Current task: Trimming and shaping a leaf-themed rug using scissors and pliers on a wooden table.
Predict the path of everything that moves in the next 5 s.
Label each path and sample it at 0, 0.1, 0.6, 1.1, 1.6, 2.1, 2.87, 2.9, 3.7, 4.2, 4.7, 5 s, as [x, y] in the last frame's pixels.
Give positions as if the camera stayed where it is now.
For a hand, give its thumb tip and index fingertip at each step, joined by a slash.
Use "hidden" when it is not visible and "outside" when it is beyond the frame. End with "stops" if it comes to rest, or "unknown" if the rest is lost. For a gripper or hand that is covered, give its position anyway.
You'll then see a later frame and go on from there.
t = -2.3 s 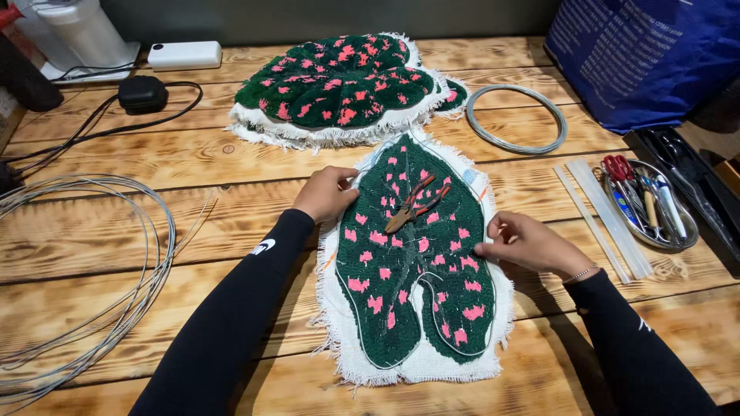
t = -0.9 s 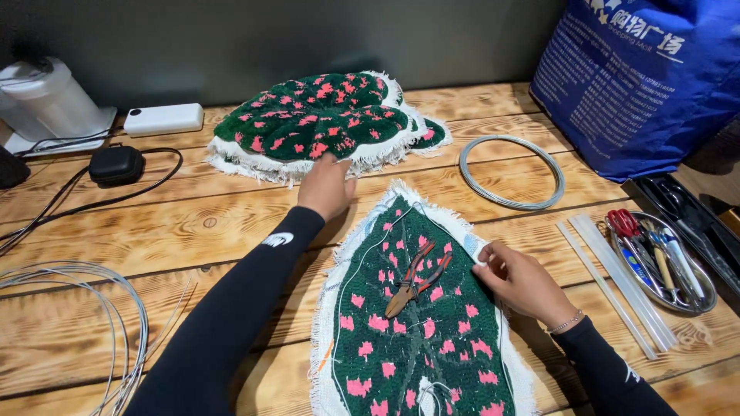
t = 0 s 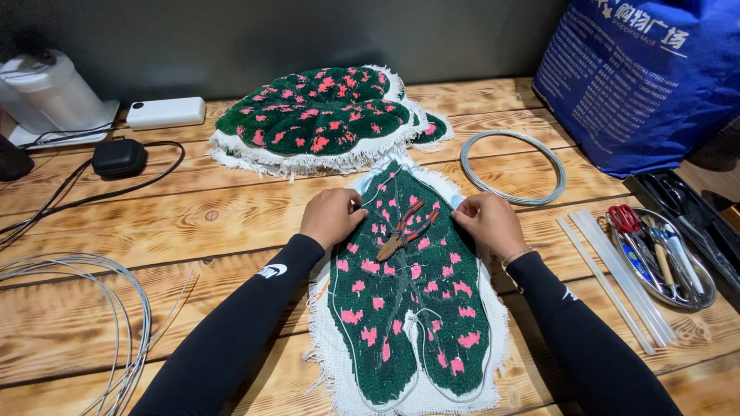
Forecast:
left hand: [364, 210]/[358, 202] [361, 215]/[357, 208] [356, 210]/[354, 207] [354, 275]/[344, 234] [362, 298]/[342, 240] [382, 340]/[359, 270] [369, 324]/[345, 263] [369, 323]/[345, 263] [403, 330]/[405, 291] [412, 322]/[407, 315] [416, 319]/[404, 286] [417, 320]/[395, 262]
right hand: [454, 216]/[465, 216] [450, 214]/[457, 213] [465, 209]/[467, 210] [464, 323]/[463, 239] [468, 331]/[466, 250] [468, 371]/[458, 280] [459, 363]/[459, 280] [460, 365]/[457, 281] [449, 386]/[443, 289] [445, 367]/[451, 275] [445, 371]/[452, 274] [447, 375]/[453, 277]

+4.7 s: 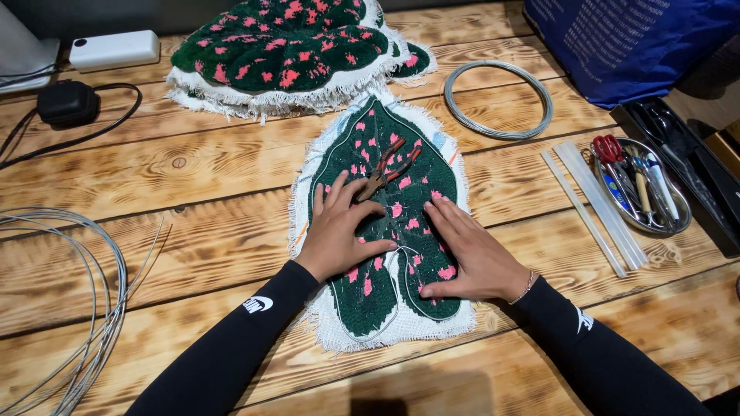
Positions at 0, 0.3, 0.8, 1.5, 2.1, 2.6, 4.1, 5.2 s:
left hand: [394, 249]/[382, 219] [396, 250]/[372, 195] [398, 245]/[366, 179] [398, 247]/[367, 181] [396, 242]/[367, 181] [401, 246]/[368, 180] [427, 166]/[432, 136] [446, 183]/[453, 163]

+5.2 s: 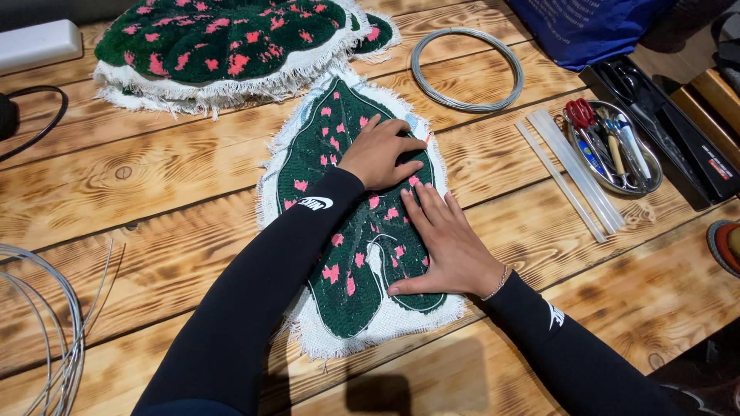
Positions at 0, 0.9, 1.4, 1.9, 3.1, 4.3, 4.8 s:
left hand: [419, 168]/[424, 146] [385, 136]/[376, 110] [288, 188]/[275, 165] [282, 205]/[278, 192] [320, 239]/[284, 196] [323, 246]/[287, 196] [318, 242]/[282, 196]
right hand: [391, 294]/[407, 192] [392, 296]/[409, 192] [391, 296]/[409, 193] [392, 293]/[402, 194] [390, 293]/[386, 207] [389, 297]/[371, 230] [390, 293]/[377, 255]

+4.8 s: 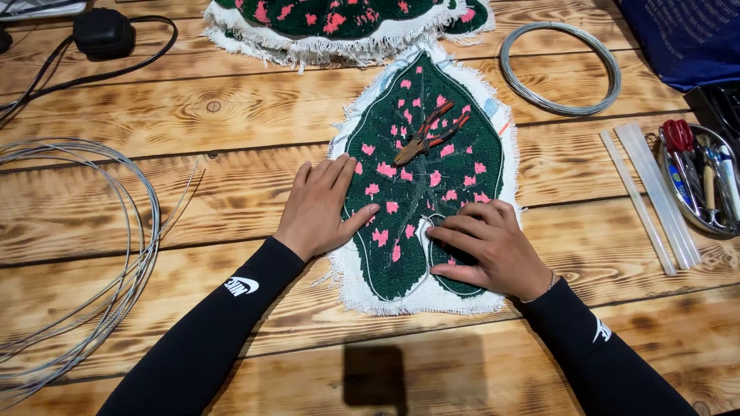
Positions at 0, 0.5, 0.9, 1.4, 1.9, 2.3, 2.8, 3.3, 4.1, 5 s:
left hand: [375, 208]/[350, 158] [376, 210]/[351, 160] [376, 211]/[353, 159] [378, 211]/[353, 160] [430, 248]/[378, 154] [425, 245]/[379, 158] [416, 230]/[382, 154] [413, 221]/[383, 151] stops
right hand: [434, 272]/[430, 233] [433, 274]/[421, 232] [433, 273]/[423, 233] [432, 271]/[423, 239] [433, 269]/[425, 237] [433, 269]/[425, 234] [430, 272]/[425, 230] [433, 270]/[427, 253] [434, 273]/[421, 260] [432, 270]/[428, 221]

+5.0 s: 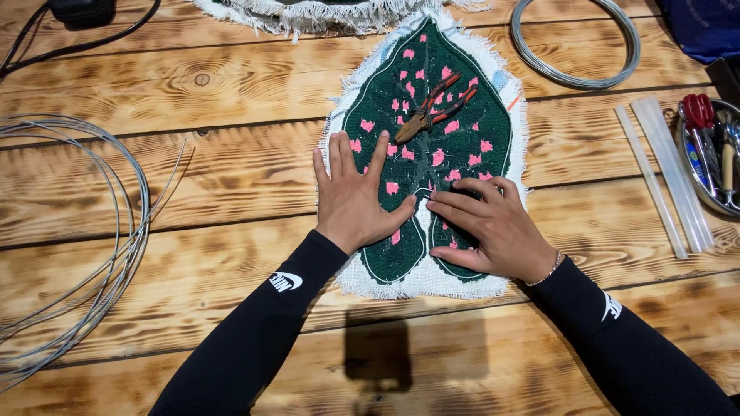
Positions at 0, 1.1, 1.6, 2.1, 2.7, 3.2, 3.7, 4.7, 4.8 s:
left hand: [412, 202]/[382, 128] [413, 203]/[380, 129] [413, 205]/[380, 129] [413, 204]/[378, 129] [418, 206]/[428, 185] [420, 209]/[427, 197] [424, 214]/[430, 195] stops
right hand: [433, 254]/[429, 204] [434, 252]/[429, 199] [433, 252]/[429, 199] [431, 271]/[429, 201] [440, 246]/[430, 198] [439, 253]/[433, 201] [437, 260]/[437, 201] [521, 179]/[495, 170] [514, 178]/[494, 171]

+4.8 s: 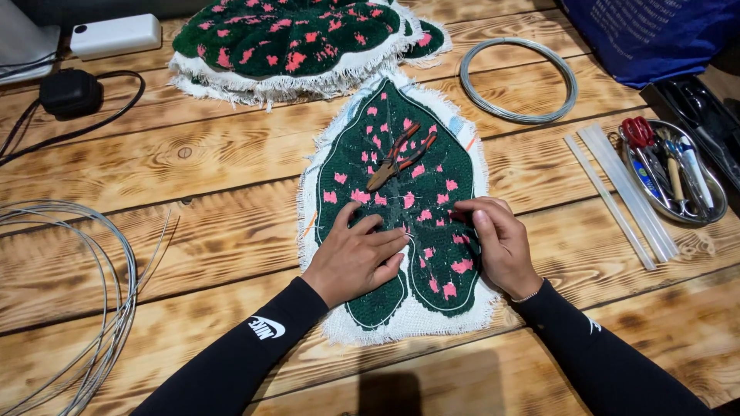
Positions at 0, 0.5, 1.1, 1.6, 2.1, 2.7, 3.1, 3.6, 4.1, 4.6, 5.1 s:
left hand: [401, 258]/[405, 240] [402, 260]/[407, 240] [401, 261]/[403, 243] [401, 260]/[403, 241] [403, 263]/[406, 241] [400, 238]/[397, 233] [401, 240]/[400, 238] [406, 236]/[401, 233] [406, 235]/[401, 232] [406, 234]/[403, 228] [405, 229]/[401, 230]
right hand: [476, 212]/[458, 207] [468, 213]/[464, 207] [399, 204]/[399, 193] [439, 204]/[439, 196] [414, 256]/[410, 240] [409, 255]/[413, 244] [410, 255]/[413, 244] [412, 252]/[413, 230] [411, 245]/[415, 235] [411, 239]/[425, 237] [415, 238]/[422, 235]

